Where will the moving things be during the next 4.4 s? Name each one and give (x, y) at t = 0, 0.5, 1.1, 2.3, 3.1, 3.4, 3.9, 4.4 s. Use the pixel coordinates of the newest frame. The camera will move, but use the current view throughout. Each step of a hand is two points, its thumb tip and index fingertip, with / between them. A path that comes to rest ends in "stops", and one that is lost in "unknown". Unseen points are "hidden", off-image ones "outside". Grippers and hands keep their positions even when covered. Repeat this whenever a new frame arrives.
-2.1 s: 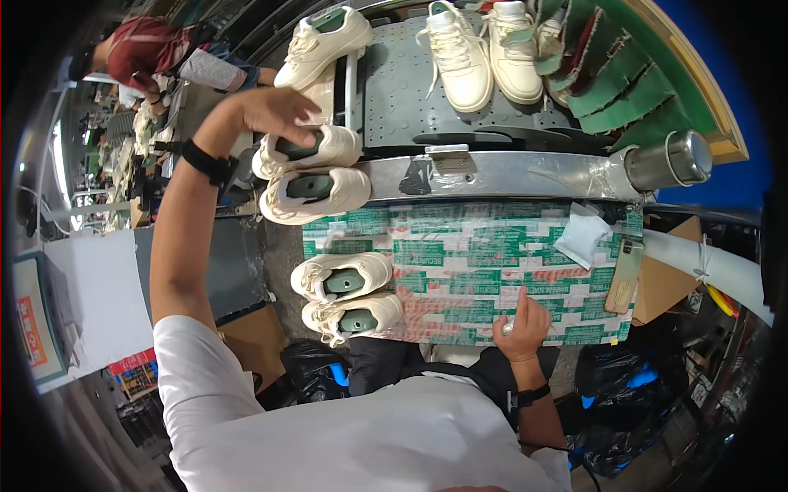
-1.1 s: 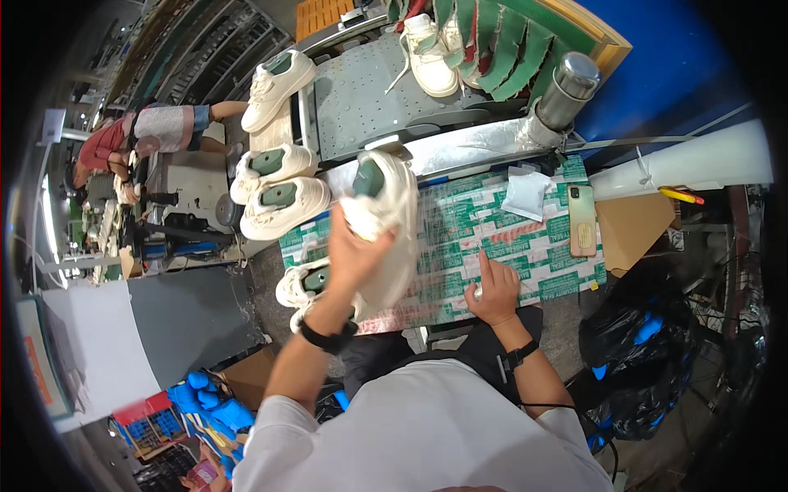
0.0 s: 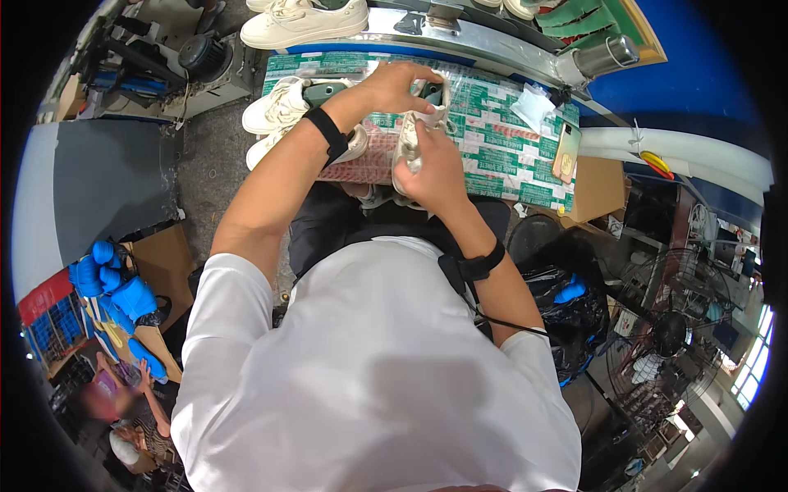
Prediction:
left hand: (429, 112)/(442, 81) (440, 118)/(445, 81) (437, 114)/(449, 83) (426, 113)/(428, 79) (429, 115)/(429, 79) (430, 115)/(430, 78) (429, 114)/(430, 79) (434, 117)/(400, 71)
right hand: (407, 161)/(416, 123) (431, 169)/(448, 130) (436, 196)/(450, 158) (430, 206)/(439, 164) (402, 173)/(408, 132) (404, 173)/(408, 135) (402, 170)/(408, 136) (432, 188)/(439, 148)

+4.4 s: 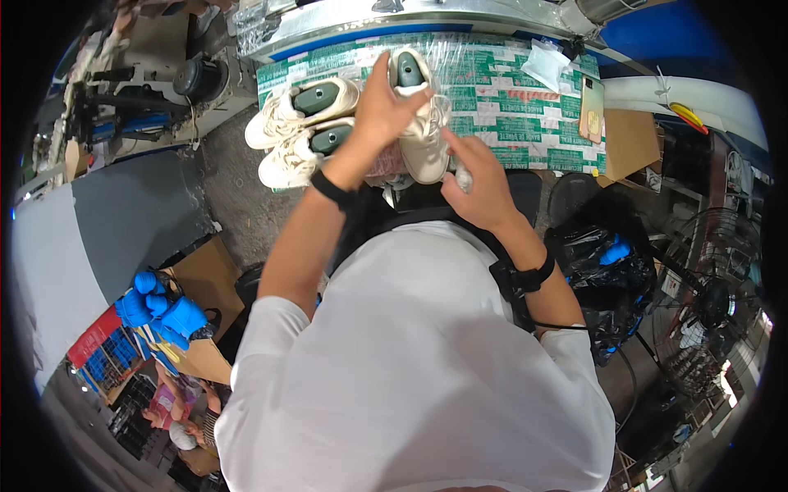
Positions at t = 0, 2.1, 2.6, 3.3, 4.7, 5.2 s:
cream sneaker with green insole: (419, 117) outside outside hidden hidden hidden
cream sneaker with green insole: hidden (397, 58) (418, 112) (423, 111) stops
left hand: (437, 98)/(391, 56) (402, 53)/(382, 31) (389, 104)/(383, 99) (429, 85)/(430, 59) (432, 86)/(426, 60) (440, 88)/(431, 61)
right hand: (448, 176)/(448, 132) (477, 134)/(487, 99) (465, 145)/(480, 109) (417, 173)/(403, 137) (452, 163)/(454, 118) (424, 157)/(420, 114)

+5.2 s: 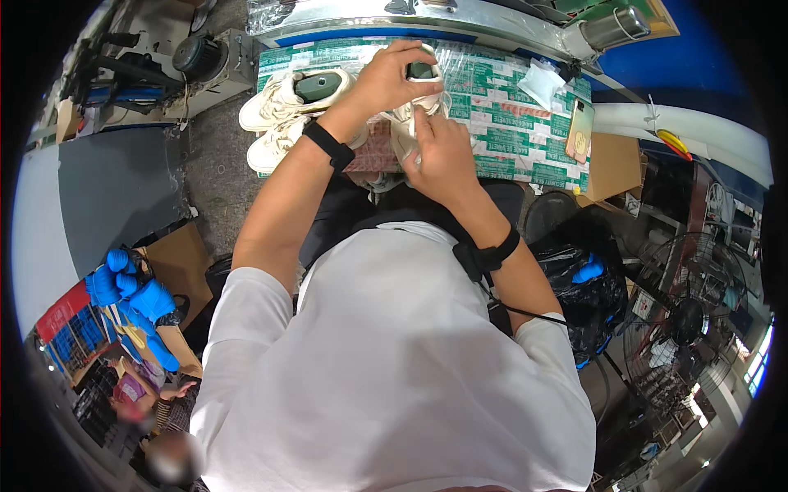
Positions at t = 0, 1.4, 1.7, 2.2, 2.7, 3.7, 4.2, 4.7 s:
cream sneaker with green insole: (420, 108) outside outside outside outside hidden hidden hidden
cream sneaker with green insole: outside outside outside outside (360, 4) (418, 107) (423, 109) (419, 119)
left hand: (438, 88)/(433, 62) outside outside outside outside (412, 61)/(400, 29) (425, 96)/(430, 61) (433, 99)/(440, 57)
right hand: (414, 153)/(417, 110) (463, 133)/(477, 100) (462, 136)/(475, 100) (461, 139)/(473, 104) (459, 132)/(473, 98) (415, 151)/(417, 109) (383, 191)/(368, 155) (439, 164)/(449, 120)

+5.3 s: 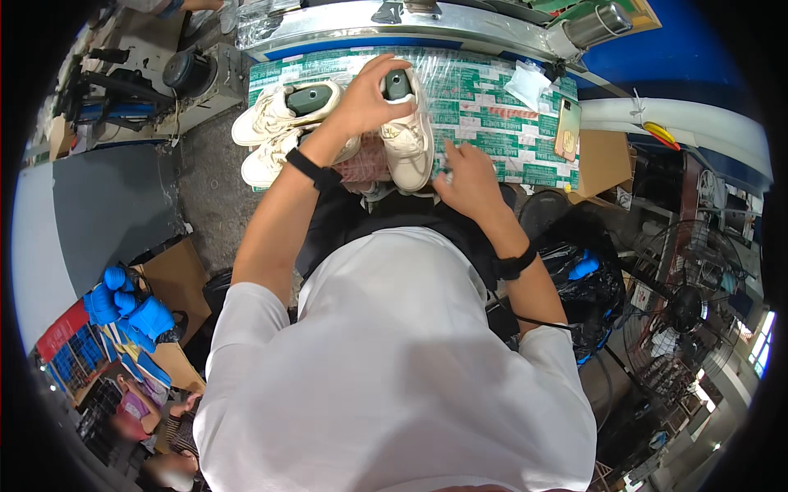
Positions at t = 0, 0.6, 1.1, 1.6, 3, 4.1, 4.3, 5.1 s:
cream sneaker with green insole: (406, 128) (399, 128) (403, 128) (403, 126) (433, 106) outside stops
left hand: (413, 106)/(410, 66) (412, 104)/(400, 62) (408, 104)/(402, 62) (411, 102)/(405, 60) (448, 132)/(420, 75) outside outside outside
right hand: (443, 176)/(449, 142) (456, 200)/(456, 163) (436, 171)/(438, 138) (427, 164)/(429, 124) (475, 159)/(489, 135) (460, 163)/(474, 130) (458, 163)/(470, 131) (456, 155)/(472, 122)

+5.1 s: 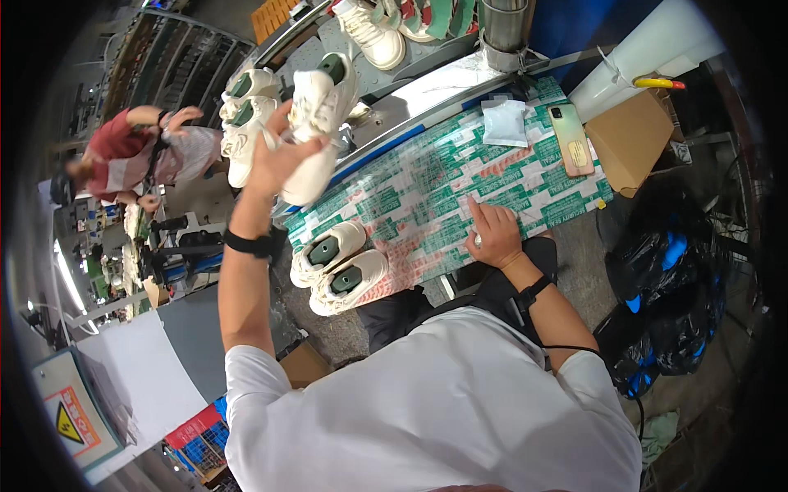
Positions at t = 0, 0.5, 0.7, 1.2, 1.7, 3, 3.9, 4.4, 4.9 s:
cream sneaker with green insole: (318, 127) (410, 213) (414, 215) (406, 228) (410, 220) (412, 222) (411, 225) (412, 221) (408, 219)
left hand: (323, 139)/(301, 106) (424, 225)/(389, 212) (415, 220)/(392, 218) (314, 198)/(322, 185) (413, 196)/(401, 173) (414, 189)/(397, 194) (416, 190)/(398, 191) (418, 189)/(400, 190) (401, 206)/(376, 194)
right hand: (476, 229)/(471, 195) (472, 223)/(468, 190) (470, 226)/(471, 192) (431, 260)/(415, 226) (419, 251)/(406, 218) (450, 267)/(442, 230) (439, 275)/(426, 239) (422, 271)/(413, 234) (444, 249)/(445, 223)

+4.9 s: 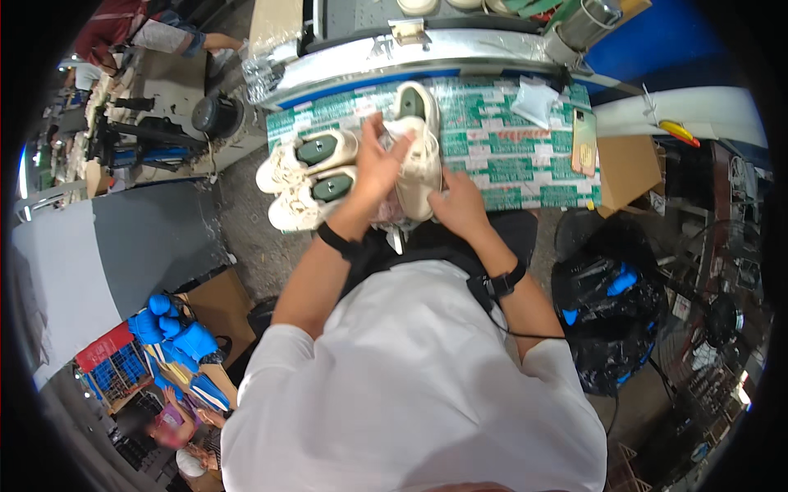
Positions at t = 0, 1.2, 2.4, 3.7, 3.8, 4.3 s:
cream sneaker with green insole: (415, 150) (301, 3) (283, 11) hidden hidden hidden
cream sneaker with green insole: hidden outside (410, 162) (413, 164) stops
left hand: (414, 135)/(388, 116) outside (418, 169)/(386, 144) (410, 139)/(408, 114) (412, 140)/(409, 109) (410, 142)/(391, 136)
right hand: (437, 194)/(442, 171) (471, 174)/(470, 149) (466, 159)/(474, 128) (388, 246)/(369, 218) (405, 229)/(400, 192) (446, 243)/(448, 199)

